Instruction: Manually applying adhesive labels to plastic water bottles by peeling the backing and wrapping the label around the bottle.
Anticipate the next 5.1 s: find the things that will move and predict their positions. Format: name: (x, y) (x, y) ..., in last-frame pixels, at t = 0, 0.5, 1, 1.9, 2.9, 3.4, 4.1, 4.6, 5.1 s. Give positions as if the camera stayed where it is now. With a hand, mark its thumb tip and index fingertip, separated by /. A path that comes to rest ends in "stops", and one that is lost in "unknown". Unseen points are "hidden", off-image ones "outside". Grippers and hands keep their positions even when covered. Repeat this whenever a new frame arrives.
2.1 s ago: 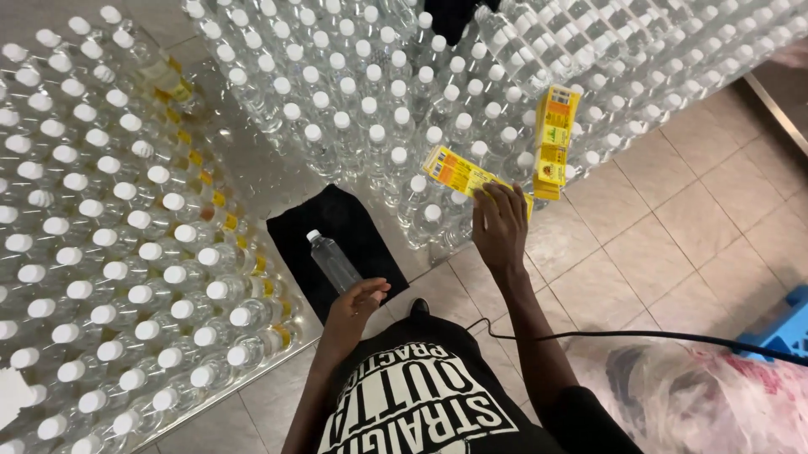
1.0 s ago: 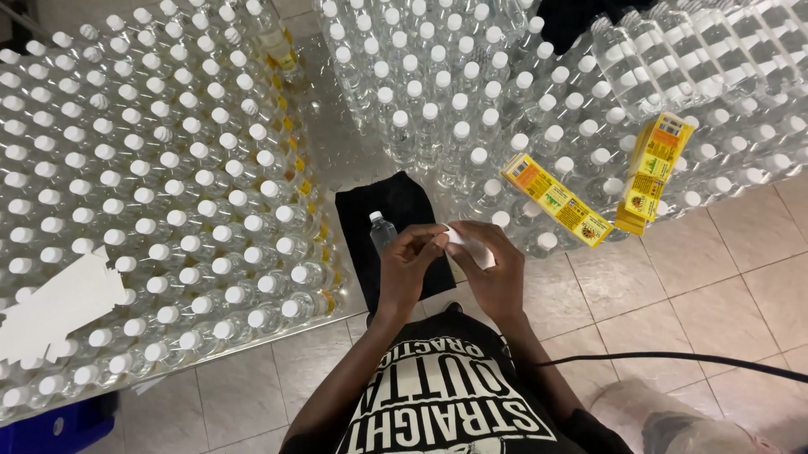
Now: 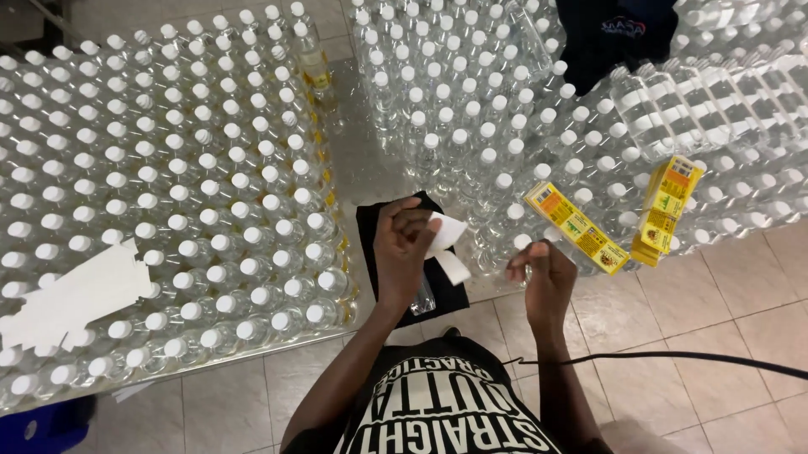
yellow adhesive label: (444, 235) (465, 249) (443, 267) (286, 306) (377, 255) (436, 284) (428, 288) stops
white label backing strip: (451, 265) (454, 256) (409, 267) (328, 287) (94, 295) stops
left hand: (434, 221)/(414, 200) (430, 267)/(421, 243) (409, 280)/(423, 264) (243, 303)/(276, 289) (335, 292)/(353, 278) (418, 282)/(413, 271) (414, 289)/(405, 296) stops
right hand: (523, 242)/(516, 253) (493, 246)/(487, 245) (420, 285)/(418, 278) (306, 302)/(301, 292) (424, 280)/(412, 286) (491, 285)/(487, 258) (439, 284)/(444, 285) stops

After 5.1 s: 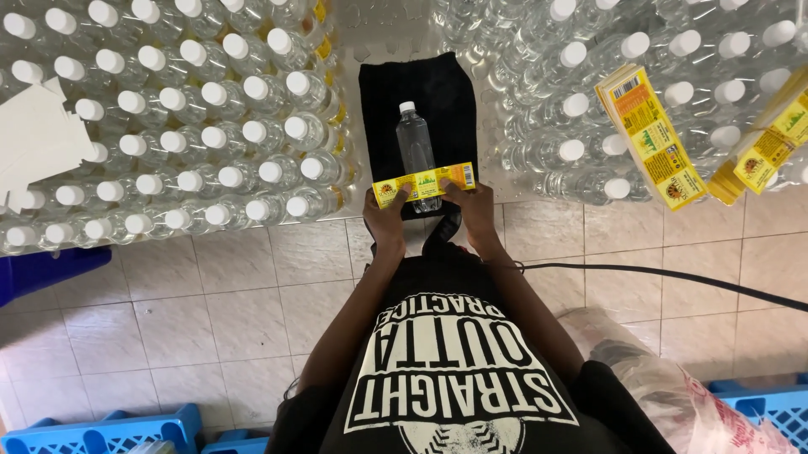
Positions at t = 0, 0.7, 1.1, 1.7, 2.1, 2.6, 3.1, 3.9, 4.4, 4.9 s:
clear water bottle with white cap: (417, 154) (417, 154) (417, 154) (441, 162) (452, 159) (473, 186) (543, 178) (489, 210) (453, 176) (437, 156)
yellow adhesive label: (425, 184) (423, 185) (424, 181) (474, 200) (506, 174) (510, 219) (504, 197) (458, 148) (419, 116) (415, 99)
left hand: (412, 182)/(395, 191) (413, 182)/(393, 187) (413, 182)/(389, 177) (445, 161)/(401, 123) (466, 136)/(431, 126) (504, 171)/(463, 147) (573, 211)/(530, 126) (473, 162)/(457, 129) (461, 151)/(451, 127) (418, 138)/(404, 84)
right hand: (437, 179)/(444, 182) (434, 181)/(442, 182) (425, 186)/(445, 173) (464, 219)/(482, 167) (484, 210)/(497, 172) (500, 215)/(495, 159) (508, 206)/(540, 156) (464, 217)/(484, 170) (500, 196)/(443, 165) (434, 206)/(441, 151)

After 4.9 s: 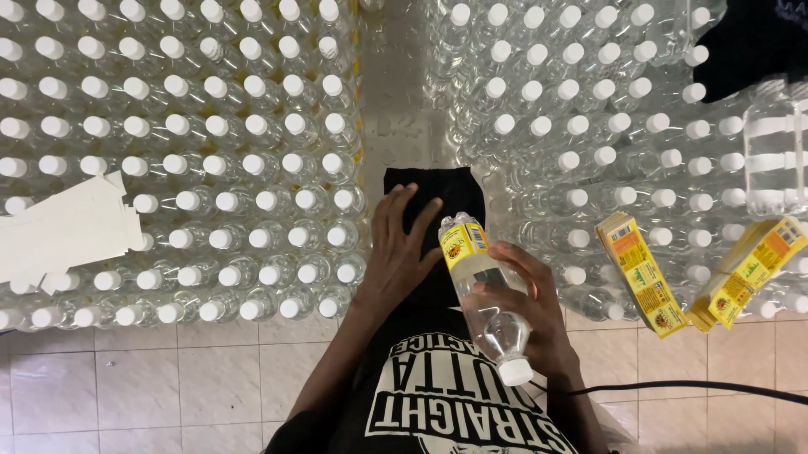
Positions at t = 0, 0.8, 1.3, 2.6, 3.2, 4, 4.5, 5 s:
clear water bottle with white cap: (484, 296) outside outside outside stops
clear water bottle with white cap: (563, 279) (563, 279) (563, 279) (563, 279) (497, 271) (444, 251) (439, 251) (435, 250)
yellow adhesive label: (463, 242) (377, 24) (376, 8) stops
yellow adhesive label: hidden hidden hidden (662, 277) (639, 259) (575, 308) (504, 284) (506, 287)
left hand: (444, 248)/(439, 207) (406, 282)/(413, 249) (401, 259)/(408, 232) (552, 289)/(533, 244) (495, 274)/(468, 247) (456, 240)/(419, 226) (440, 244)/(414, 226) (481, 271)/(478, 252)
right hand: (466, 324)/(480, 283) (370, 14)/outside outside (634, 310)/(639, 301) (650, 301)/(650, 294) (603, 339)/(613, 337) (529, 310)/(533, 299) (531, 309)/(543, 297)

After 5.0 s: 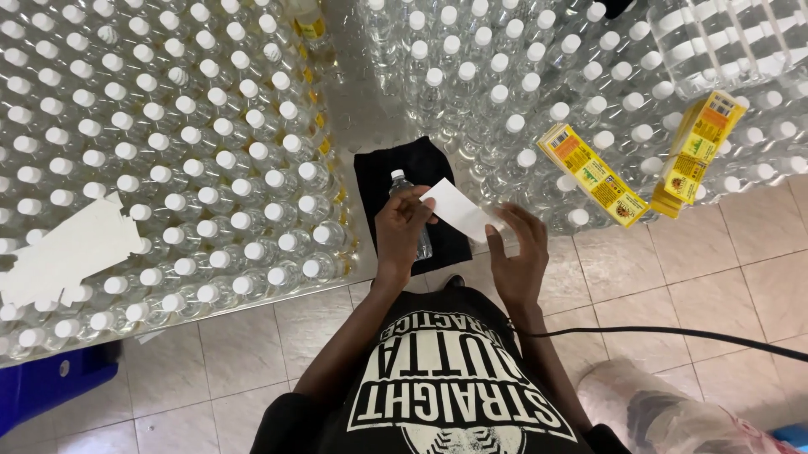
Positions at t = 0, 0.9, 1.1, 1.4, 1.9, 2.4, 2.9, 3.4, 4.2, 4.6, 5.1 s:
yellow adhesive label: (460, 211) (472, 208) (436, 191) (442, 204) (467, 215) (451, 225) (388, 222) (416, 181) (389, 224) (427, 225) (428, 235)
white label backing strip: hidden (494, 203) (480, 214) (453, 237) (446, 235) (388, 230) (330, 225) (91, 244) (78, 250) stops
left hand: (432, 200)/(429, 186) (450, 210)/(446, 201) (410, 190)/(402, 181) (427, 196)/(413, 176) (419, 229)/(420, 214) (412, 232)/(429, 222) (265, 221)/(293, 212) (0, 265)/(26, 256) (358, 229)/(371, 215) (411, 228)/(411, 221) (412, 235)/(412, 241)
right hand: (487, 225)/(494, 210) (503, 202)/(503, 203) (496, 227)/(502, 233) (504, 222)/(501, 210) (494, 213)/(494, 208) (423, 237)/(419, 231) (418, 222)/(418, 214) (442, 202)/(451, 190) (432, 250)/(419, 256) (482, 244)/(472, 241) (451, 236)/(447, 236)

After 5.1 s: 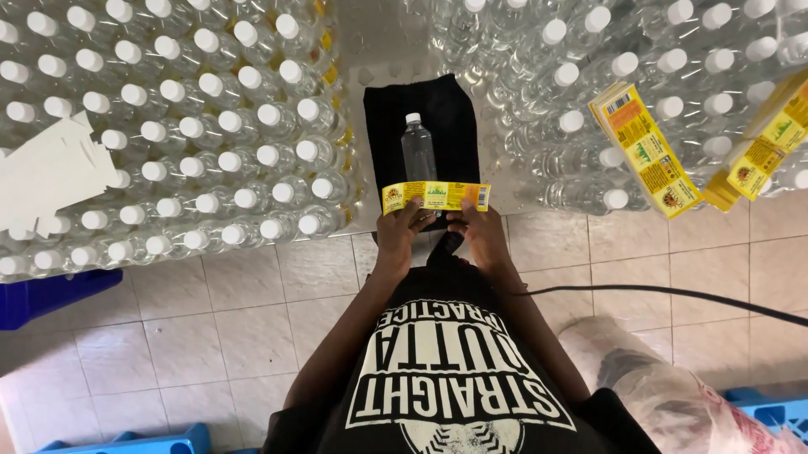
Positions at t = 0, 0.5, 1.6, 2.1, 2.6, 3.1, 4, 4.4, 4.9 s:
clear water bottle with white cap: (419, 161) (419, 161) (419, 161) (419, 166) (433, 142) (431, 150) (488, 211) (534, 198) (544, 211)
yellow adhesive label: (436, 197) (427, 193) (427, 193) (423, 190) (453, 189) (491, 175) (524, 245) (498, 214) (468, 182)
left hand: (418, 196)/(418, 200) (413, 192)/(405, 195) (415, 193)/(407, 199) (415, 192)/(408, 194) (389, 189)/(373, 147) (451, 136)/(382, 106) (534, 220)/(484, 175) (577, 241)/(535, 166) (487, 202)/(462, 180)
right hand: (461, 201)/(456, 197) (445, 186)/(449, 186) (443, 188)/(448, 187) (427, 189)/(441, 187) (460, 197)/(482, 158) (498, 206)/(538, 169) (512, 254)/(521, 186) (501, 223)/(546, 167) (485, 236)/(544, 178)

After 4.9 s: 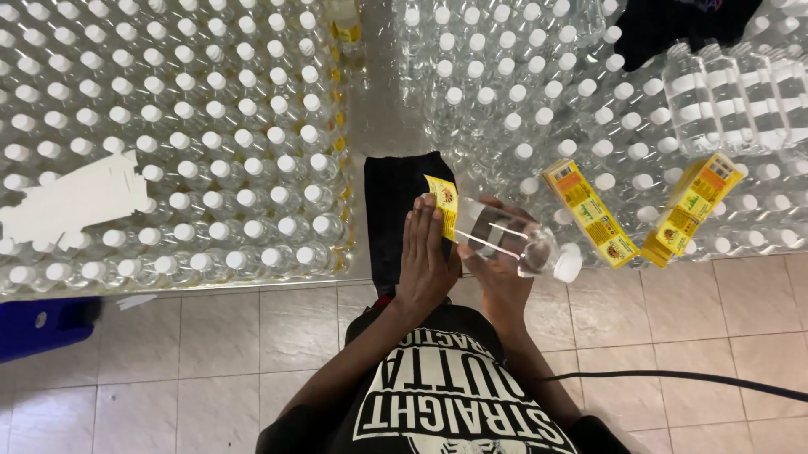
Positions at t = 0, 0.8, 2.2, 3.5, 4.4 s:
clear water bottle with white cap: (505, 237) (415, 246) (362, 38) hidden hidden
yellow adhesive label: (443, 208) (402, 192) (358, 53) hidden hidden
left hand: (461, 236)/(439, 208) (418, 213)/(400, 184) (279, 172)/(321, 159) (484, 200)/(454, 165) (510, 213)/(492, 188)
right hand: (454, 245)/(500, 202) (397, 249)/(400, 220) (354, 59)/(375, 24) (580, 227)/(610, 198) (596, 259)/(610, 234)

